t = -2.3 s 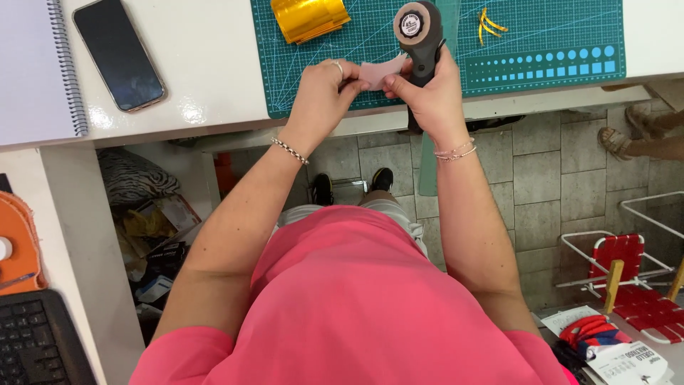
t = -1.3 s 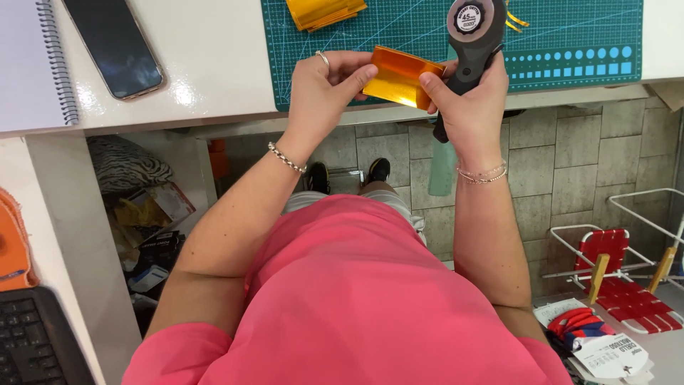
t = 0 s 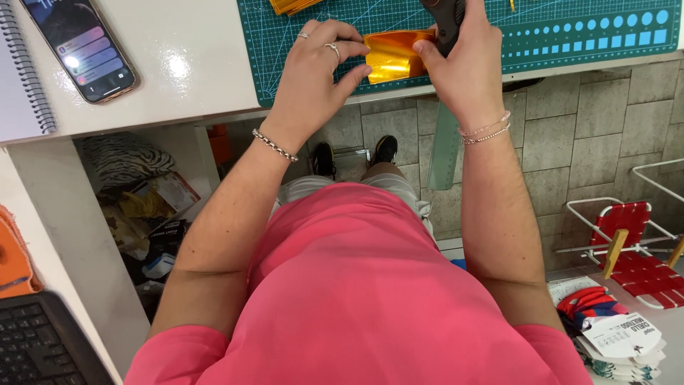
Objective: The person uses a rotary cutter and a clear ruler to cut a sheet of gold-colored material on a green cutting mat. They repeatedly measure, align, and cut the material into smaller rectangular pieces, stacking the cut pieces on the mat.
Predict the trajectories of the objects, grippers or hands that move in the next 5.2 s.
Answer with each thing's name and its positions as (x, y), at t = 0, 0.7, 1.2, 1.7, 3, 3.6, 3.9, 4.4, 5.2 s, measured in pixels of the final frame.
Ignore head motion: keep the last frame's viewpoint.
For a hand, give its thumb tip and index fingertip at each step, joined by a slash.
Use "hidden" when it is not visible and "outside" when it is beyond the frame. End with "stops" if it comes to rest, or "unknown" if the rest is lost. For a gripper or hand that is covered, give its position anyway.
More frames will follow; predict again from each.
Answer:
black rotary cutter: (447, 19) (444, 19) (442, 19) (443, 16) (449, 24) (495, 85) (508, 105) (447, 114) (451, 120)
clear green-tinted ruler: (445, 139) (445, 139) (445, 139) (445, 139) (445, 139) (470, 71) (472, 74) (412, 91) (419, 95)
left hand: (368, 67)/(367, 46) (371, 78)/(368, 37) (370, 77)/(367, 32) (370, 78)/(372, 30) (375, 77)/(393, 51) (391, 78)/(393, 51) (392, 79)/(396, 48) (391, 86)/(413, 33) (390, 78)/(414, 41)
right hand: (417, 40)/(443, 9) (415, 40)/(443, 6) (414, 41)/outside (415, 42)/outside (414, 43)/outside (460, 97)/(482, 96) (463, 111)/(478, 107) (416, 132)/(436, 127) (413, 133)/(434, 132)

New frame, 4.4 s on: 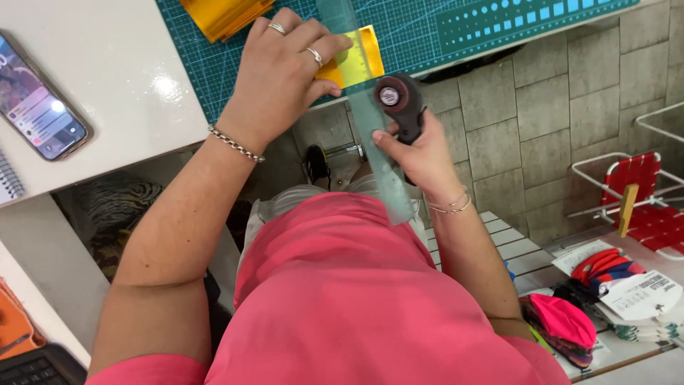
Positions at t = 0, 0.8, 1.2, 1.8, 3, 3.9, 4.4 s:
black rotary cutter: (404, 110) (408, 116) (405, 117) (408, 116) (406, 97) (393, 93) (389, 89)
clear green-tinted ruler: (359, 96) (367, 100) (367, 103) (374, 100) (369, 99) (349, 90) (341, 83)
left hand: (338, 93)/(345, 39) (337, 86)/(352, 44) (336, 83)/(354, 43) (339, 86)/(353, 45) (369, 112)/(350, 49) stops
right hand: (376, 134)/(395, 126) (372, 136)/(394, 131) (370, 136)/(392, 132) (373, 135)/(392, 130) (403, 116)/(415, 109) (389, 115)/(407, 102) (383, 113)/(407, 114)

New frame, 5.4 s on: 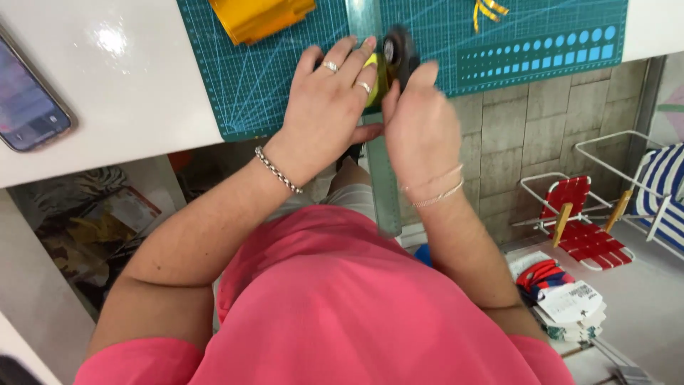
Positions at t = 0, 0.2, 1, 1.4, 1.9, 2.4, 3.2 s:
black rotary cutter: (403, 60) (404, 78) (436, 54) outside (435, 139) outside outside
clear green-tinted ruler: (374, 112) (375, 115) (376, 111) (378, 88) (384, 82) outside hidden
gold foil sheet: (372, 81) (373, 80) (375, 83) (376, 82) (377, 88) (378, 80) (282, 2)
narrow gold foil offcut: hidden hidden (395, 75) (458, 22) outside stops
left hand: (377, 129)/(369, 65) (376, 122)/(367, 67) (383, 133)/(373, 68) (385, 134)/(372, 74) (391, 145)/(388, 52) (384, 110)/(379, 47) (300, 43)/outside
right hand: (396, 84)/(421, 79) (398, 106)/(422, 105) (398, 93)/(434, 59) (462, 19)/(503, 7) (404, 160)/(425, 145) (643, 65)/(676, 64) outside

